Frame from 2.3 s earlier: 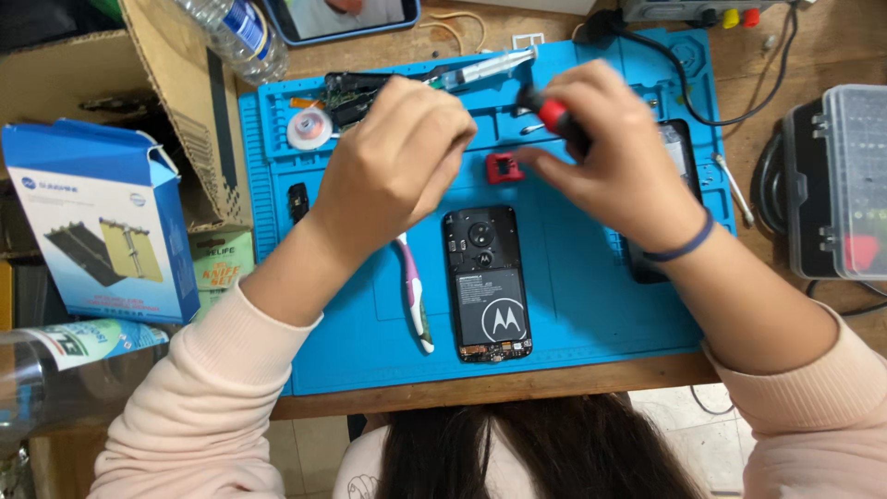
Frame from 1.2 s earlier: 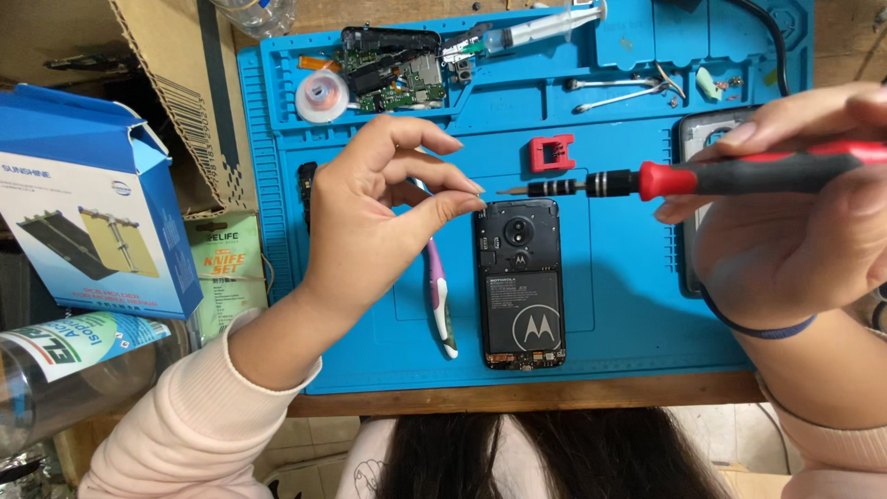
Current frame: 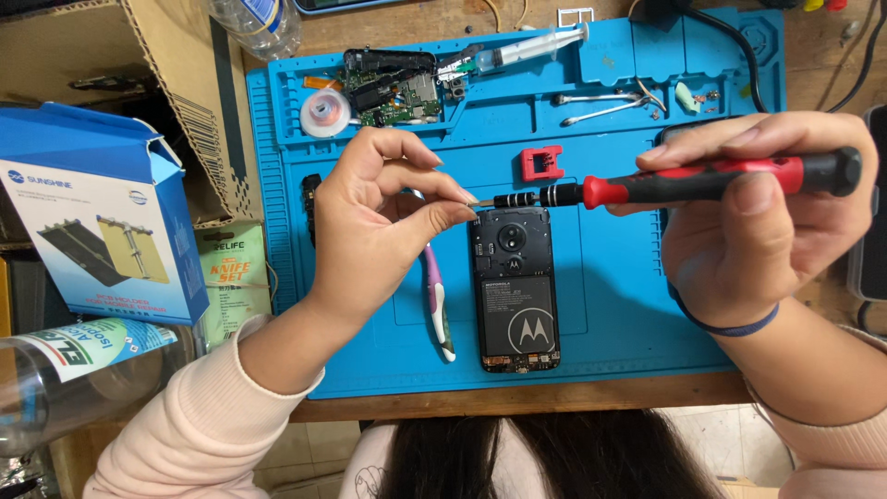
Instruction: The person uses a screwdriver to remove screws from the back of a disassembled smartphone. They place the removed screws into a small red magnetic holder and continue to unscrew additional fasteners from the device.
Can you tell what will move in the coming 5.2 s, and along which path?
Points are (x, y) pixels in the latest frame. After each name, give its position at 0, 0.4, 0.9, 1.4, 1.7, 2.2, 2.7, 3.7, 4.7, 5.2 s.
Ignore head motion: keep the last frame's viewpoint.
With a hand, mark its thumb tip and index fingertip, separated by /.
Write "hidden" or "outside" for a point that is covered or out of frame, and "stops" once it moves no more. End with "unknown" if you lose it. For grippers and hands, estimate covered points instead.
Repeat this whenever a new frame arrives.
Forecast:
red and black screwdriver: (672, 184) (648, 168) (642, 185) (542, 174) (517, 166) (490, 182) (553, 206) hidden (555, 214) hidden
left hand: (473, 204)/(430, 170) (475, 201)/(441, 169) (449, 212)/(449, 203) (458, 227)/(457, 214) (452, 225)/(458, 212) (425, 166)/(430, 116) (527, 172)/(539, 146) (553, 199)/(551, 183) (548, 189)/(555, 182) (527, 198)/(559, 196)
right hand: (759, 173)/(749, 148) (720, 155)/(722, 125) (683, 210)/(685, 149) (562, 208)/(531, 121) (515, 200)/(500, 122) (472, 218)/(468, 159) (479, 208)/(499, 165) (492, 206)/(512, 194) (498, 249)/(503, 149) (515, 231)/(530, 216)

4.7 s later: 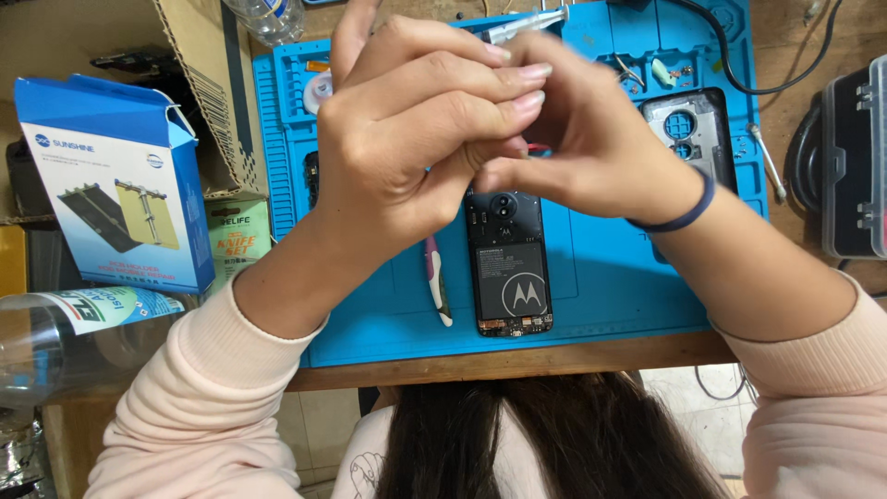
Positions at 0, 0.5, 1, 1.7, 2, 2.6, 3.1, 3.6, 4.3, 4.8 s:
left hand: (526, 113)/(532, 109) (508, 128)/(536, 124) (490, 152)/(534, 133) (508, 155)/(522, 144) (514, 160)/(534, 147) (525, 167)/(546, 161) (523, 164)/(539, 152) (512, 160)/(536, 146) (493, 145)/(525, 145) (510, 158)/(531, 147)
right hand: (486, 187)/(489, 100) (502, 178)/(516, 164) (509, 197)/(515, 184) (490, 155)/(488, 148) (502, 165)/(492, 172) (488, 176)/(505, 147) (471, 192)/(507, 136) (474, 187)/(499, 110) (489, 174)/(488, 172) (479, 180)/(521, 149)

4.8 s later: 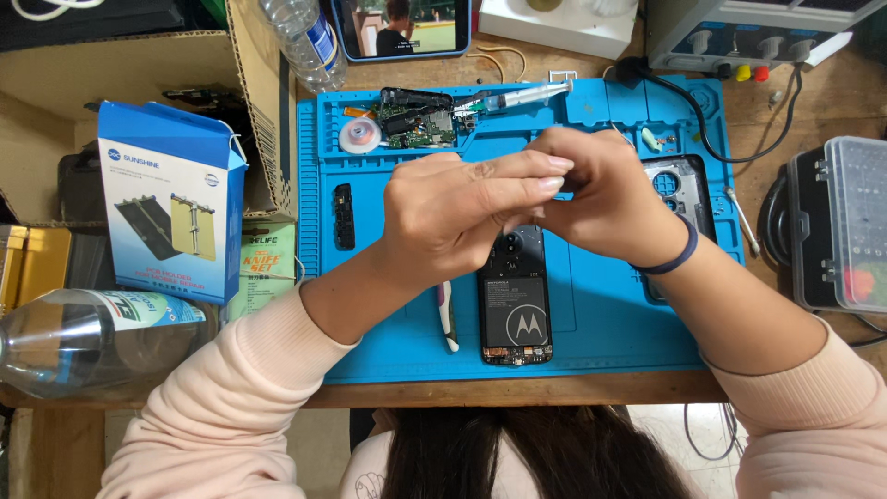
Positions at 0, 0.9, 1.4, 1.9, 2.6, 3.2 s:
red and black screwdriver: hidden (627, 144) (612, 260) stops
small black plastic phone part: (344, 216) (344, 216) (344, 216) (344, 216) (343, 228) (527, 418)
left hand: (530, 194)/(549, 186) (491, 197)/(496, 182) (463, 315)/(468, 240) (449, 314)/(402, 284) (349, 233)/(334, 221) (521, 422)/(520, 411)
right hand: (498, 214)/(535, 190) (599, 159)/(616, 170) (604, 273)/(604, 172) (603, 278)/(612, 169) (591, 202)/(604, 162) (533, 429)/(534, 428)

